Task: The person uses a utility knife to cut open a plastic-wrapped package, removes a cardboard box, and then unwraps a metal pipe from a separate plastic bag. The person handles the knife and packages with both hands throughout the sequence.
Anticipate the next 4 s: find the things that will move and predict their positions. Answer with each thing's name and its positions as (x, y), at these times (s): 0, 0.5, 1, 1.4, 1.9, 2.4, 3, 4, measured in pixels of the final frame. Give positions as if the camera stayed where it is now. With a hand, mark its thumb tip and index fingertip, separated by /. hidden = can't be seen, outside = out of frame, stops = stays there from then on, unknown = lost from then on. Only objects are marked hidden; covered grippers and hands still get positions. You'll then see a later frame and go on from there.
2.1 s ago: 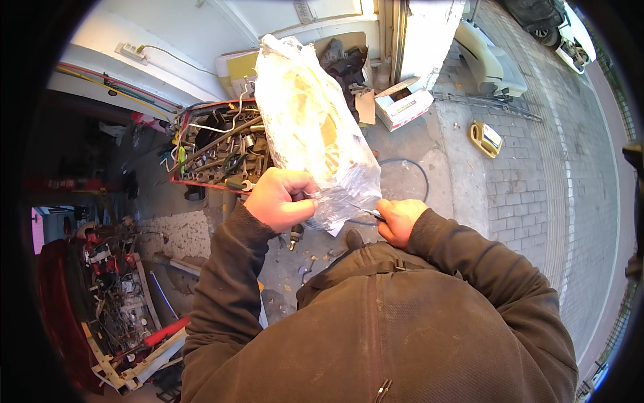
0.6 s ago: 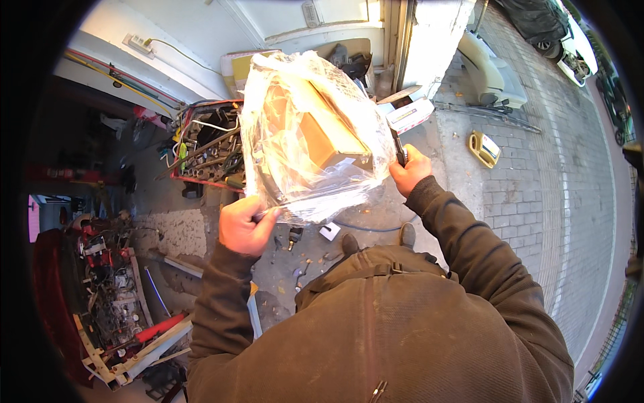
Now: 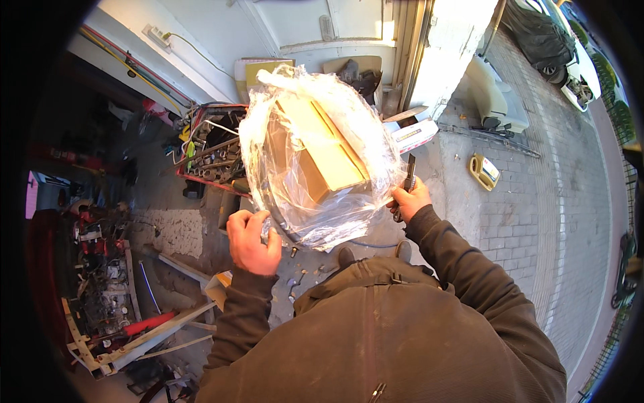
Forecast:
black utility knife: (409, 177) (401, 184) (408, 176) (402, 177) (389, 174) (388, 217) (388, 220) (384, 193)
clear plastic bag with printed label: (320, 161) (324, 154) (334, 152) (323, 164) (323, 166) (331, 168) (333, 171) (327, 170)
brown cardboard box: (318, 149) (315, 147) (318, 151) (305, 157) stops
left hand: (274, 231)/(270, 217) (339, 196)/(343, 162) (326, 194)/(328, 163) (343, 250)/(345, 230) (371, 217)/(367, 205) (362, 221)/(356, 220) (361, 227)/(358, 226) (358, 241)/(358, 237)
right hand: (393, 188)/(396, 185) (384, 197)/(395, 187) (396, 187)/(400, 185) (385, 185)/(389, 185) (372, 184)/(380, 183) (390, 228)/(392, 218) (395, 228)/(398, 223) (380, 198)/(385, 188)

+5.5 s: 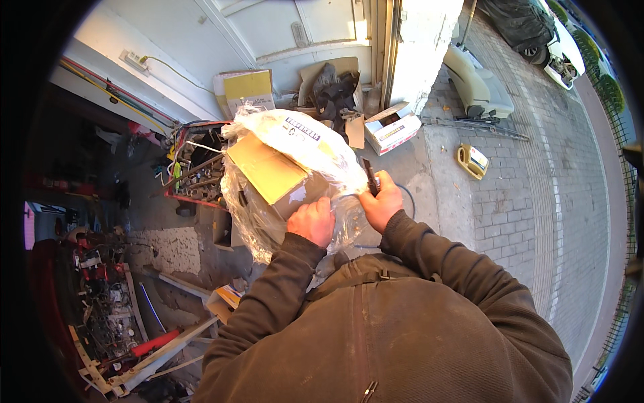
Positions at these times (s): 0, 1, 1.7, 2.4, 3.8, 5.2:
black utility knife: (371, 180) (364, 146) (368, 135) (356, 116) (403, 146) (426, 206)
clear plastic bag with printed label: (307, 156) (301, 143) (319, 128) (310, 120) (322, 181) (392, 205)
brown cardboard box: (274, 169) (274, 169) (277, 168) (260, 178) (215, 169) (248, 176)
bent metal pipe with hose: hidden (349, 192) (347, 199) (341, 206) (241, 182) (311, 185)
long clear plastic sleeve: hidden hidden (351, 186) (322, 178) (221, 174) (290, 163)
left hand: (331, 213)/(324, 202) (323, 217)/(316, 219) (317, 224)/(312, 225) (298, 250)/(296, 246) (206, 243)/(210, 232) (268, 225)/(262, 217)
right hand: (361, 190)/(370, 187) (361, 156)/(365, 153) (365, 142)/(374, 138) (355, 124)/(361, 122) (384, 150)/(386, 155) (416, 214)/(419, 215)

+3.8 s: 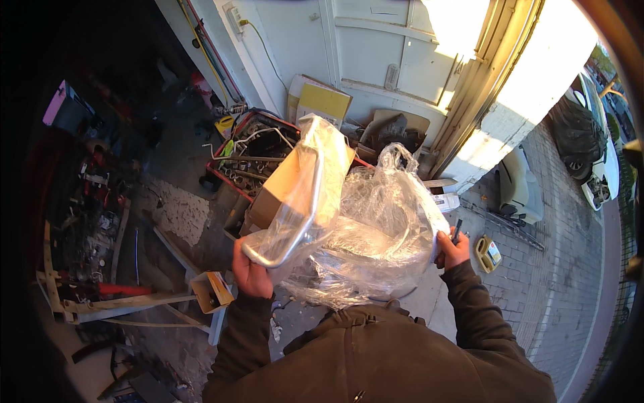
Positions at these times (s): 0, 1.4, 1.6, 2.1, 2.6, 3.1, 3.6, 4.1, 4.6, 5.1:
black utility knife: (456, 235) (446, 288) (426, 241) (359, 176) (373, 168) (388, 159) (391, 157) (363, 166) (348, 87) (437, 76)
clear plastic bag with printed label: (374, 234) (417, 275) (404, 254) stops
brown cardboard box: (300, 186) (314, 201) (311, 196) (311, 198) (311, 196) (312, 196) (309, 197) (308, 198) (310, 176) (317, 176)
bent metal pipe with hose: (312, 207) (363, 233) (372, 222) (372, 222) (372, 222) (372, 222) (381, 203) (349, 215) (327, 194) (408, 175)
long clear plastic sleeve: (307, 196) (360, 210) (360, 204) (360, 204) (360, 204) (360, 204) (368, 196) (333, 185) (269, 198) (331, 193)
left hand: (255, 249)/(261, 240) (311, 253)/(310, 244) (299, 253)/(298, 239) (327, 234)/(319, 205) (336, 234)/(330, 204) (346, 233)/(326, 203) (326, 234)/(299, 207) (270, 215)/(270, 206) (295, 209)/(259, 172) (278, 185)/(276, 161)
right hand: (439, 232)/(438, 236) (435, 291)/(436, 292) (410, 248)/(414, 245) (365, 184)/(372, 183) (375, 185)/(379, 183) (377, 174)/(385, 166) (376, 173)/(375, 170) (341, 183)/(334, 167) (322, 124)/(312, 114) (413, 97)/(401, 102)

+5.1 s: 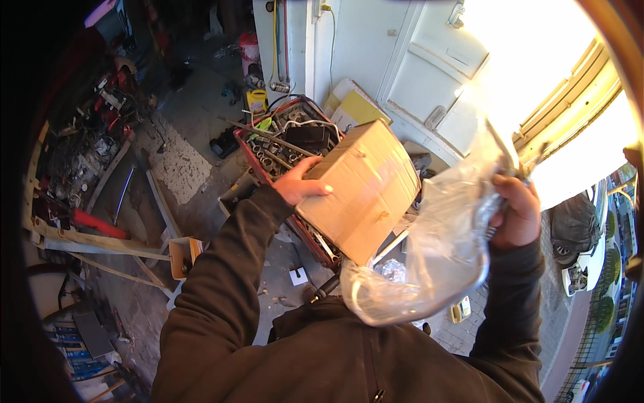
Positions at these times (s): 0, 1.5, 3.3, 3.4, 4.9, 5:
black utility knife: (527, 169) (610, 305) (379, 179) (368, 175) hidden hidden
brown cardboard box: (360, 191) (340, 209) (340, 212) (337, 212) (210, 398) (210, 398)
bent metal pipe with hose: (483, 237) (584, 310) hidden hidden (200, 385) (201, 386)
long clear plastic sleeve: (443, 237) (544, 320) outside outside (187, 390) (188, 391)
left hand: (328, 189)/(326, 162) (302, 196)/(308, 185) unknown
right hand: (503, 175)/(491, 173) (598, 295)/(607, 276) (386, 190)/(378, 172) (372, 182)/(363, 166) outside outside

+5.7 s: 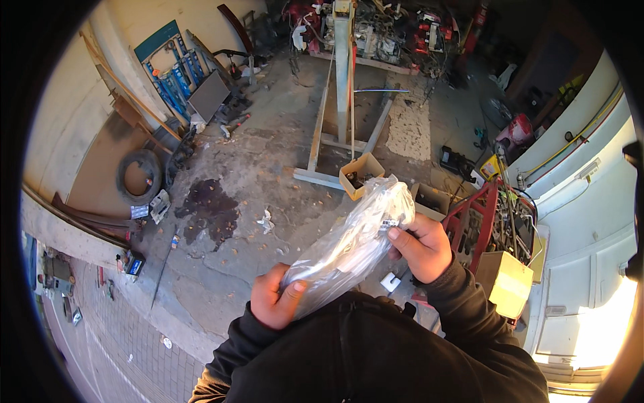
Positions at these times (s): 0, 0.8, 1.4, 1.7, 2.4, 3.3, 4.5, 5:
bent metal pipe with hose: (337, 257) (330, 265) (327, 268) (334, 268) (312, 261) (317, 275) (298, 224) (322, 191)
long clear plastic sleeve: (352, 245) (351, 244) (340, 249) (347, 249) (323, 253) (319, 264) (283, 283) (335, 230)
left hand: (305, 282)/(297, 279) (308, 289)/(291, 289) (309, 292)/(292, 292) (316, 297)/(296, 296) (279, 299)/(268, 303) (284, 314)/(279, 321) (268, 269)/(276, 255) (294, 276)/(295, 266)
right hand: (390, 233)/(388, 236) (409, 225)/(420, 228) (386, 213)/(391, 204) (400, 193)/(411, 194) (380, 236)/(379, 215) (332, 290)/(318, 279) (275, 247)/(271, 240) (367, 137)/(357, 169)

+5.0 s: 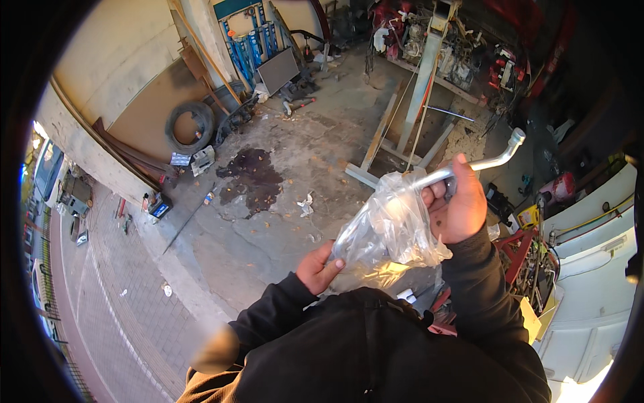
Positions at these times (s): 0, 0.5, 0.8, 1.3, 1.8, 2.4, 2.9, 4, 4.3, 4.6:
bent metal pipe with hose: (402, 189) (390, 193) (373, 190) (325, 164) (315, 165) (333, 140) (340, 34) (331, 194) (327, 205) (337, 202)
long clear plastic sleeve: (394, 230) (410, 202) (383, 203) (343, 186) (333, 188) (343, 164) (334, 65) (320, 210) (319, 219) (308, 209)
left hand: (343, 262)/(346, 252) (327, 228)/(315, 231) (307, 216)/(295, 212) (227, 192)/(226, 183) (209, 176)/(224, 166) (226, 186)/(240, 182) (250, 188)/(258, 190) (308, 194)/(319, 196) (292, 202)/(290, 200) (366, 259)/(352, 238)
right hand: (462, 154)/(446, 179) (517, 172)/(526, 176) (458, 200)/(461, 198) (453, 198)/(452, 190) (460, 214)/(465, 219) (477, 219)/(473, 221) (471, 211)/(458, 218) (387, 252)/(396, 254) (393, 259)/(401, 261) (384, 252)/(389, 255)

